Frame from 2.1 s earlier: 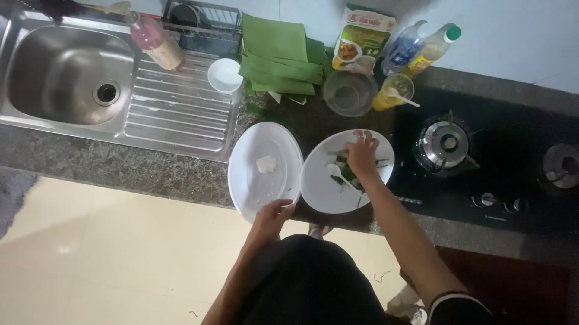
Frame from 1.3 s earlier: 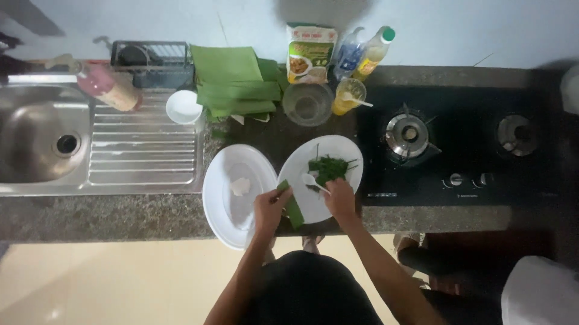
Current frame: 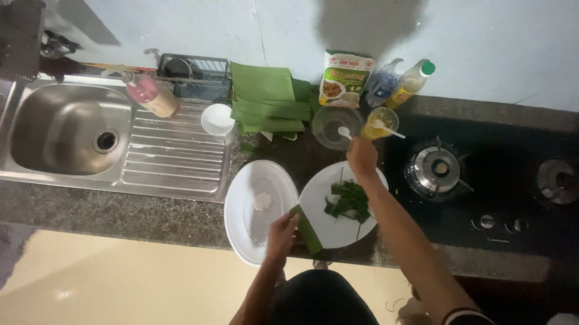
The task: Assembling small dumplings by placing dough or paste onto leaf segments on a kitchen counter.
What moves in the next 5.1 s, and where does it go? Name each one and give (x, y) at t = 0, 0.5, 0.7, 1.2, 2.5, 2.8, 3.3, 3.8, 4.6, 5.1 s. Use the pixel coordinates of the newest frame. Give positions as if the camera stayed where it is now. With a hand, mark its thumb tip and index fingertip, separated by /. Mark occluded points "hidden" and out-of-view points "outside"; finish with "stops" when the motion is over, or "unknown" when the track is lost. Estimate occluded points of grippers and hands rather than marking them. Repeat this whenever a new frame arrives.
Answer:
green banana leaf strip: (306, 230) (309, 218) (307, 216) (302, 208) (305, 206) (295, 209) (240, 240) (228, 244) (221, 233) (217, 236)
short white plastic spoon: (347, 135) (347, 135) (349, 123) (322, 171) (325, 220) (344, 210) (274, 228) (273, 215) (257, 211) (258, 213)
left hand: (298, 217)/(297, 213) (308, 221)/(298, 199) (305, 219)/(293, 193) (300, 212)/(290, 191) (307, 219)/(296, 188) (293, 222)/(284, 196) (241, 256)/(226, 227) (229, 256)/(214, 228) (221, 247)/(208, 220) (218, 249)/(203, 221)
right hand: (353, 143)/(352, 149) (354, 143)/(353, 151) (354, 138)/(352, 136) (336, 186)/(334, 182) (338, 233)/(338, 224) (359, 224)/(355, 219) (290, 236)/(289, 229) (280, 231)/(276, 230) (261, 219)/(263, 212) (260, 221)/(262, 217)

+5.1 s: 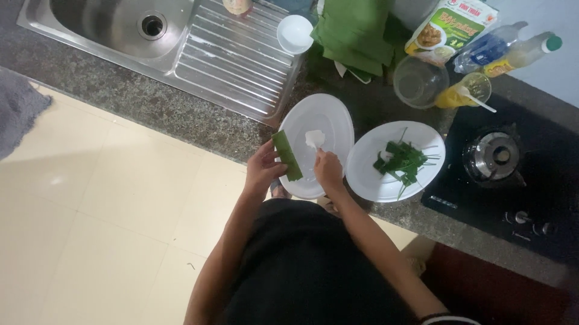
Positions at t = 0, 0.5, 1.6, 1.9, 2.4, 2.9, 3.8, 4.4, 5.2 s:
green banana leaf strip: (288, 155) (286, 155) (282, 158) (280, 160) (277, 161) (272, 163) (360, 167) (376, 168) (373, 168)
short white plastic spoon: (317, 147) (316, 147) (317, 150) (314, 149) (312, 148) (298, 154) (375, 183) (380, 176) (389, 172)
small piece of white dough: hidden hidden hidden hidden (311, 147) (295, 150) (344, 162) (377, 169) (389, 167)
left hand: (287, 168)/(275, 137) (286, 168)/(274, 137) (284, 170)/(273, 140) (280, 170)/(269, 143) (275, 172)/(265, 145) (271, 174)/(261, 150) (353, 171)/(356, 154) (371, 175)/(379, 159) (369, 173)/(375, 157)
right hand: (316, 155)/(316, 152) (319, 154)/(319, 158) (317, 160)/(318, 157) (315, 155)/(315, 158) (318, 157)/(314, 167) (301, 159)/(299, 159) (383, 188)/(378, 186) (384, 181)/(382, 180) (389, 176)/(383, 179)

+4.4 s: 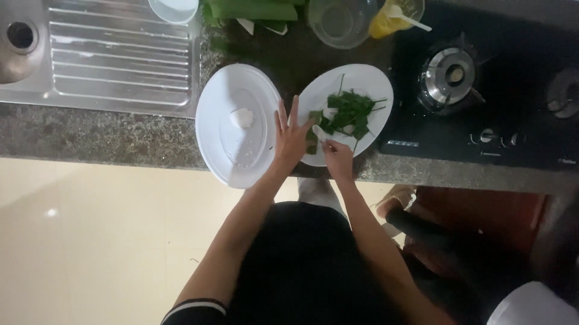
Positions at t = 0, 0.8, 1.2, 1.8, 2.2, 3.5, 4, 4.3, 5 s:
green banana leaf strip: (313, 132) (312, 132) (311, 132) (312, 130) (312, 131) (318, 131) (330, 146) (332, 152) (317, 153)
short white plastic spoon: (322, 137) (329, 131) (319, 136) (314, 131) (313, 132) (322, 138) (339, 157) (342, 163) (350, 135)
small piece of white dough: (318, 131) (328, 126) (315, 133) (310, 131) (310, 132) (316, 135) (328, 153) (330, 157) (316, 150)
left hand: (310, 141)/(313, 121) (310, 138)/(310, 119) (310, 131)/(311, 118) (311, 133)/(312, 118) (311, 143)/(311, 117) (314, 124)/(315, 116) (327, 146)/(335, 139) (330, 150)/(340, 139) (308, 138)/(315, 131)
right hand: (326, 143)/(326, 140) (330, 136)/(326, 140) (322, 140)/(322, 135) (317, 137)/(314, 142) (322, 136)/(321, 144) (324, 138)/(326, 142) (338, 158)/(342, 157) (340, 163)/(344, 161) (348, 136)/(348, 138)

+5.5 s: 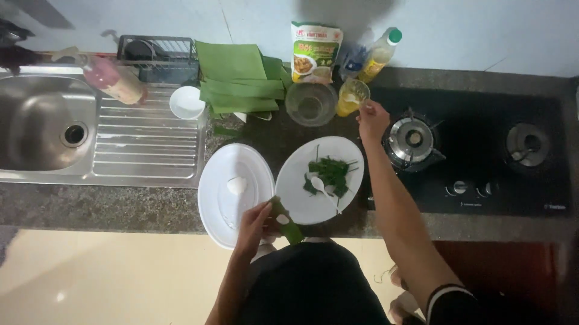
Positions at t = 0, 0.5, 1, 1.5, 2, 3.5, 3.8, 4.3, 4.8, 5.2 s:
green banana leaf strip: (286, 221) (288, 215) (296, 191) (295, 197) (302, 199) (305, 198) (303, 198) (293, 211) (289, 208) (294, 218)
long white plastic spoon: (359, 102) (365, 98) (326, 186) (311, 208) (313, 212) (322, 208) (330, 193) (367, 107) (352, 111) (352, 111)
small piece of white dough: (283, 218) (284, 213) (292, 190) (291, 195) (298, 197) (302, 196) (301, 196) (290, 209) (286, 205) (292, 212)
left hand: (269, 203)/(279, 201) (270, 198)/(278, 194) (274, 173)/(282, 169) (275, 179)/(283, 174) (281, 182)/(291, 179) (292, 179)/(299, 179) (286, 179)/(295, 180) (274, 197)/(282, 193) (270, 189)/(278, 183) (283, 192)/(289, 189)
right hand: (360, 104)/(366, 101) (378, 105)/(375, 101) (368, 185)/(356, 182) (336, 211)/(327, 209) (334, 218)/(324, 216) (350, 202)/(344, 202) (372, 185)/(360, 187) (390, 109)/(385, 109) (313, 212)/(322, 199) (309, 238)/(306, 234)

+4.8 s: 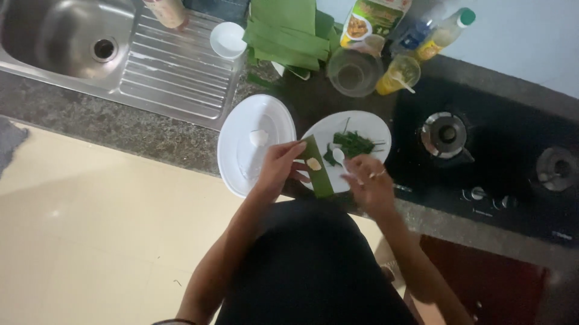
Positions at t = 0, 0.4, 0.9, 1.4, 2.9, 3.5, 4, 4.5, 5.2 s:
green banana leaf strip: (316, 167) (319, 177) (309, 175) (313, 176) (311, 176) (311, 178) (317, 176) (317, 176) (315, 189)
small piece of white dough: (314, 163) (318, 172) (308, 179) hidden hidden hidden hidden hidden hidden
left hand: (302, 143)/(309, 141) (315, 150)/(319, 149) (304, 157)/(312, 153) (310, 166)/(318, 162) (311, 176)/(314, 170) (313, 179)/(315, 172) (314, 174)/(321, 160) (313, 175)/(320, 161) (312, 182)/(320, 173)
right hand: (337, 178)/(349, 166) (330, 200)/(329, 195) (315, 194)/(317, 196) (317, 187)/(321, 187) (305, 192)/(305, 198) (316, 187)/(312, 191) (321, 182)/(316, 187) (324, 180)/(323, 179) (319, 176)/(315, 173)

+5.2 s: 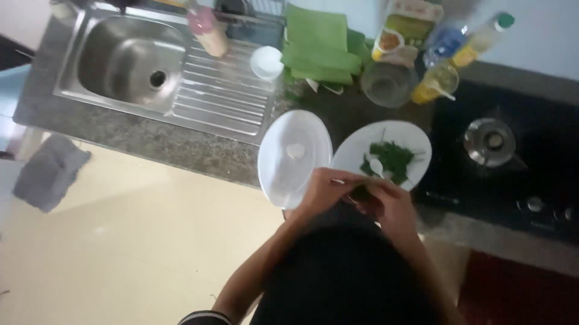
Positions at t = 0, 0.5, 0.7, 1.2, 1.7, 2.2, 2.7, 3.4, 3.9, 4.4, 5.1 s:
green banana leaf strip: (360, 191) (356, 184) (360, 185) (361, 182) (355, 193) (355, 191) (351, 184) (330, 176) (319, 169) (324, 181) (368, 175)
left hand: (358, 184)/(366, 175) (348, 180)/(358, 173) (354, 183)/(362, 171) (358, 180)/(362, 168) (360, 182)/(360, 180) (358, 178)/(358, 181) (356, 174)/(355, 176) (337, 166)/(334, 163) (322, 173)/(315, 176) (323, 170)/(334, 182) (367, 178)/(371, 175)
right hand: (363, 179)/(358, 177) (361, 191)/(366, 172) (364, 189)/(369, 171) (361, 189)/(368, 173) (362, 196)/(362, 191) (363, 194)/(363, 189) (359, 186)/(359, 182) (343, 113)/(345, 109) (340, 118)/(341, 119) (339, 119)/(341, 118) (398, 166)/(391, 157)

